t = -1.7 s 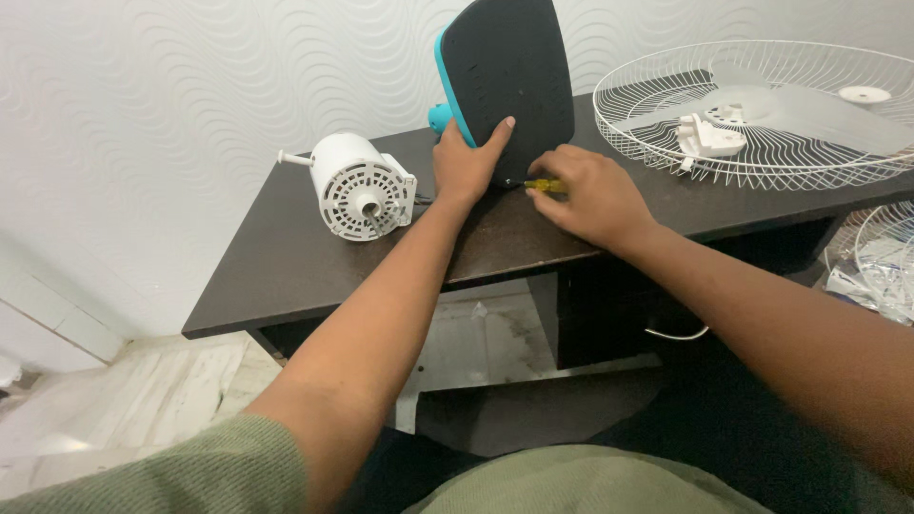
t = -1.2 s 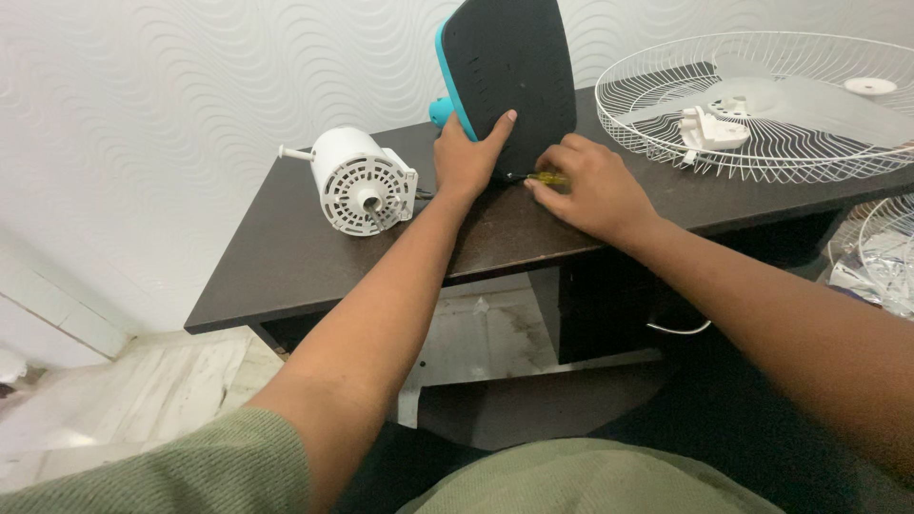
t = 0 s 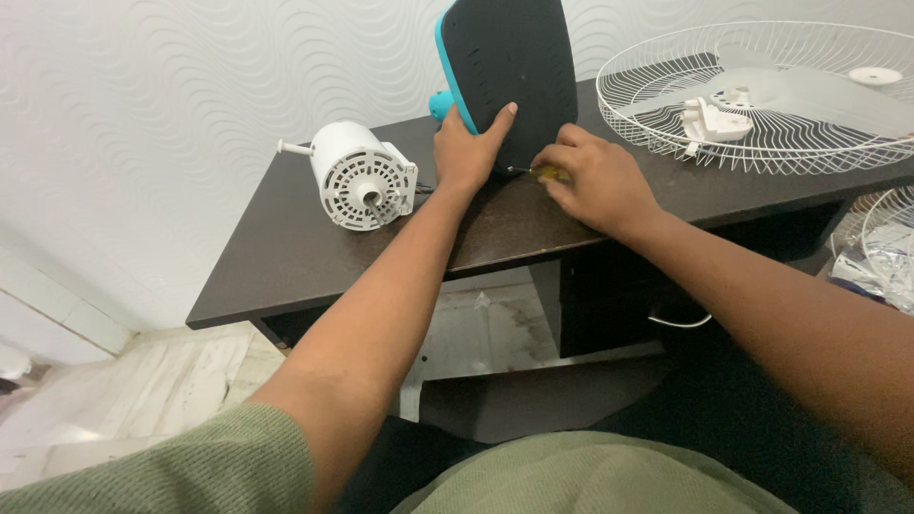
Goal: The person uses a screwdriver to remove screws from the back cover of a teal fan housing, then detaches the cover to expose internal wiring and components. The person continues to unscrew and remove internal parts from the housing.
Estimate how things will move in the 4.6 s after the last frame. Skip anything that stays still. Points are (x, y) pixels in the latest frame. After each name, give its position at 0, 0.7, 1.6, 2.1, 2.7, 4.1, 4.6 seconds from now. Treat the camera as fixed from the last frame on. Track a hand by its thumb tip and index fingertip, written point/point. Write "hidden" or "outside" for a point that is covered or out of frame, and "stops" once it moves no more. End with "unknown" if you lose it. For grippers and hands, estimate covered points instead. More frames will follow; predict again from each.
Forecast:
black base cover plate: (511, 69) (511, 68) (513, 67) (513, 68) (515, 71) (520, 91) (520, 90)
yellow-handled screwdriver: (546, 171) (550, 175) (551, 156) (530, 144) (654, 47) (641, 85) (642, 76)
right hand: (545, 185)/(541, 167) (533, 178)/(545, 173) (532, 186)/(545, 176) (511, 174)/(523, 170) (615, 81)/(612, 76) (645, 116)/(635, 105) (642, 112)/(631, 103)

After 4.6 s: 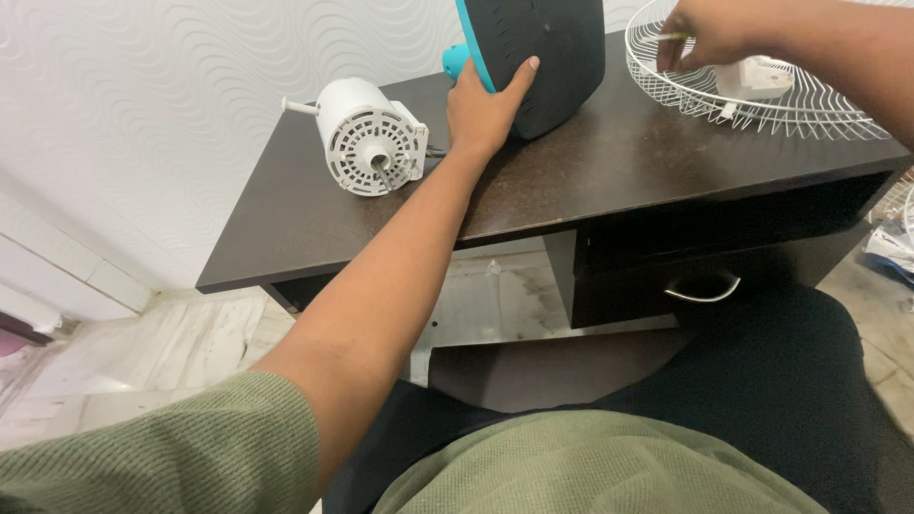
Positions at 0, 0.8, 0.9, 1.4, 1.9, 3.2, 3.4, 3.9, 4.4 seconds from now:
teal fan base housing: (471, 43) (497, 69) (494, 67) (515, 43) (548, 20) (519, 23) (515, 22) (525, 11) (547, 18)
black base cover plate: (543, 46) (552, 45) (549, 44) (599, 39) (653, 70) (561, 124) (565, 125) (556, 125) (557, 133)
yellow-handled screwdriver: (677, 33) hidden hidden hidden hidden (592, 117) (596, 117) (601, 111) (606, 114)
left hand: (535, 64)/(501, 63) (468, 40)/(485, 37) (483, 44)/(477, 23) (488, 58)/(508, 53) (506, 55)/(498, 45) (481, 61)/(457, 36) (492, 83)/(460, 52) (476, 77)/(459, 48) (479, 53)/(459, 39)
right hand: (674, 73)/(662, 64) (563, 15)/outside (558, 14)/outside outside (724, 63)/(718, 44) (573, 133)/(585, 116) (576, 130)/(590, 117) (583, 118)/(598, 109) (586, 117)/(601, 108)

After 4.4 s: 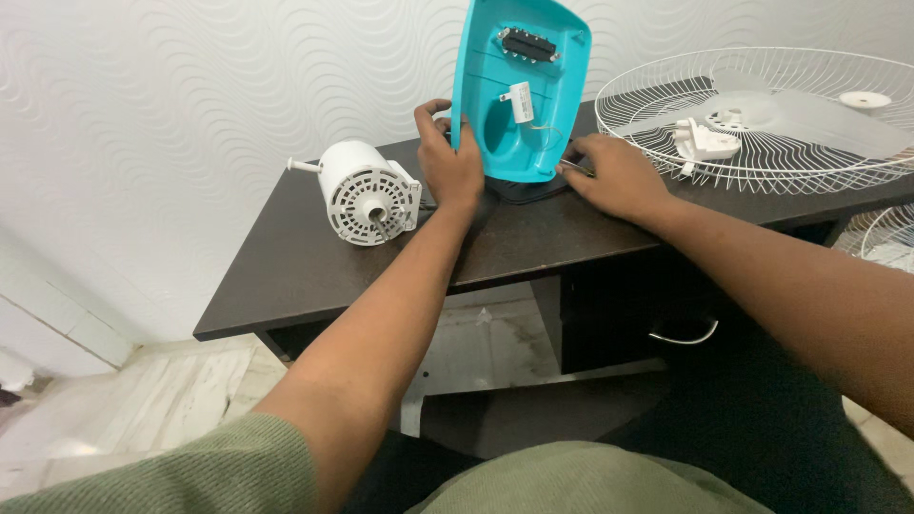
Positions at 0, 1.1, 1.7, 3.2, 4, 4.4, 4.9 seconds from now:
teal fan base housing: (521, 89) (525, 83) (506, 84) (492, 78) (508, 101) stops
yellow-handled screwdriver: (578, 168) (572, 166) hidden (573, 173) (559, 160) stops
left hand: (462, 117)/(444, 106) (472, 132)/(453, 122) (436, 120)/(427, 123) (482, 127)/(448, 103) (488, 144)/(455, 110) stops
right hand: (560, 171)/(573, 162) (563, 184)/(563, 152) (584, 134)/(626, 63) (546, 143)/(554, 130) (552, 160)/(545, 157) stops

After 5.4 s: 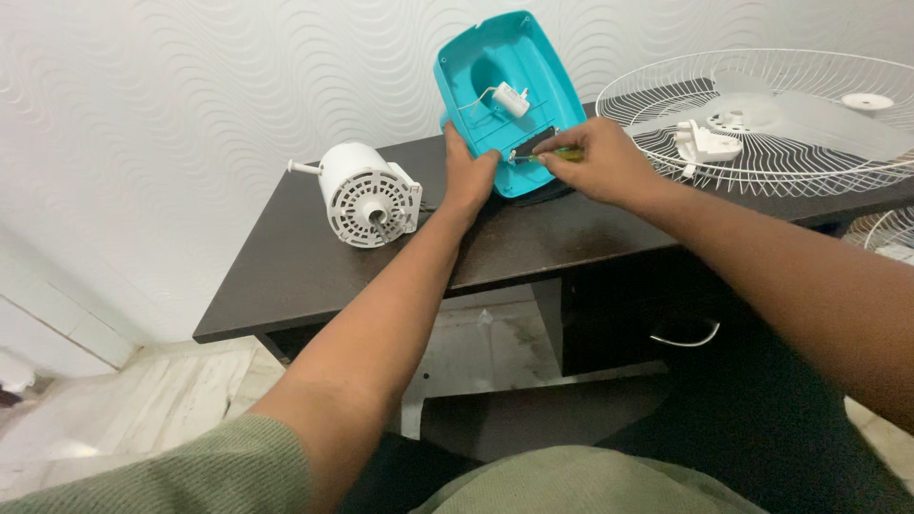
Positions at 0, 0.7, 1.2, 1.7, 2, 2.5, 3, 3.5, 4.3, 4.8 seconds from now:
yellow-handled screwdriver: (557, 154) (521, 157) (524, 158) (529, 146) (526, 143) (529, 139) stops
right hand: (541, 161)/(537, 151) (523, 161)/(549, 150) (525, 169)/(515, 163) (517, 159)/(516, 148) (519, 146)/(543, 140) (518, 144)/(538, 141) (521, 148)/(543, 141) (520, 146)/(539, 140) (519, 164)/(534, 141) (522, 153)/(544, 136)

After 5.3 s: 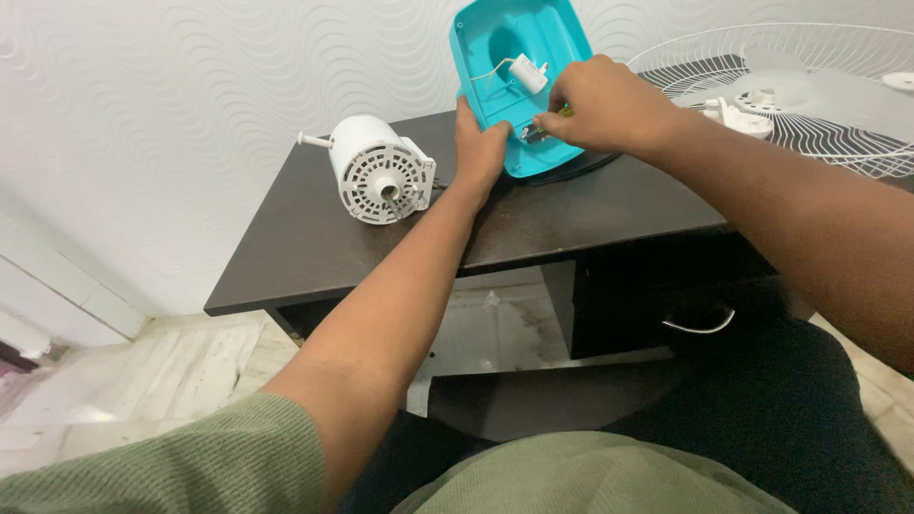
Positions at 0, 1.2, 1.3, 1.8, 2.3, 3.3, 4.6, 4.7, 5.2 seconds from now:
teal fan base housing: (520, 74) (523, 78) (524, 77) (534, 82) (536, 81) (539, 81) (519, 75) (523, 73) (514, 78)
yellow-handled screwdriver: (558, 114) (557, 122) (558, 124) (565, 160) (560, 159) (554, 143) (624, 121) (625, 116) (594, 127)
left hand: (505, 127)/(487, 93) (505, 125)/(488, 95) (506, 124)/(485, 91) (508, 124)/(491, 96) (500, 92)/(502, 92) (506, 93)/(509, 96) (492, 103)/(487, 58) (527, 105)/(527, 82) (537, 130)/(550, 107)
right hand: (541, 128)/(560, 117) (547, 135)/(551, 119) (563, 135)/(549, 123) (566, 175)/(573, 154) (546, 171)/(576, 177) (532, 146)/(544, 138) (593, 145)/(606, 134) (610, 116)/(631, 108) (592, 132)/(593, 119)

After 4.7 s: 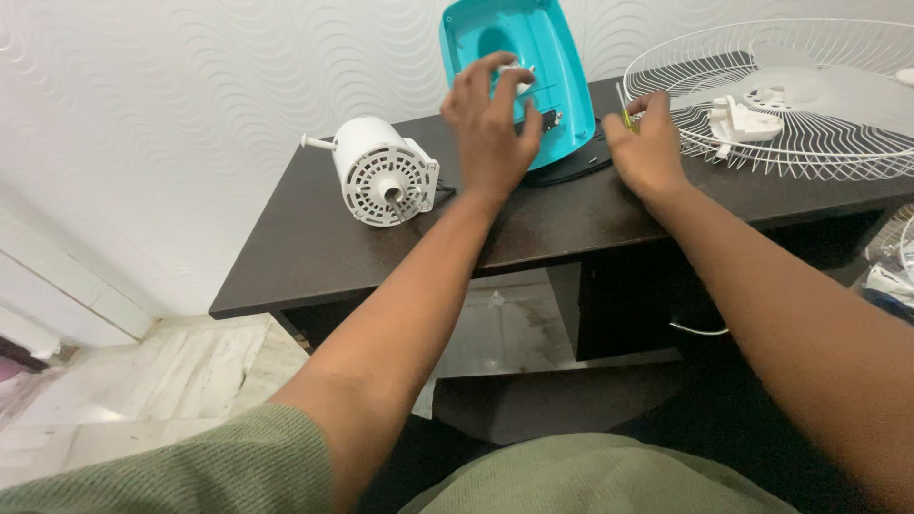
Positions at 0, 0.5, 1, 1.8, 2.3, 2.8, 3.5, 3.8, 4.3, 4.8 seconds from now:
yellow-handled screwdriver: (627, 116) (596, 127) (598, 132) (591, 136) (579, 133) (589, 138) (588, 137) (596, 137) stops
left hand: (527, 106)/(527, 83) (539, 130)/(551, 108) (538, 134)/(550, 115) (539, 140)/(554, 117) stops
right hand: (612, 116)/(633, 107) (594, 132)/(595, 120) (590, 129)/(590, 122) (578, 139)/(588, 127) (580, 145)/(578, 129) (576, 137)/(585, 129) (575, 144)/(578, 133) (578, 132)/(591, 133) stops

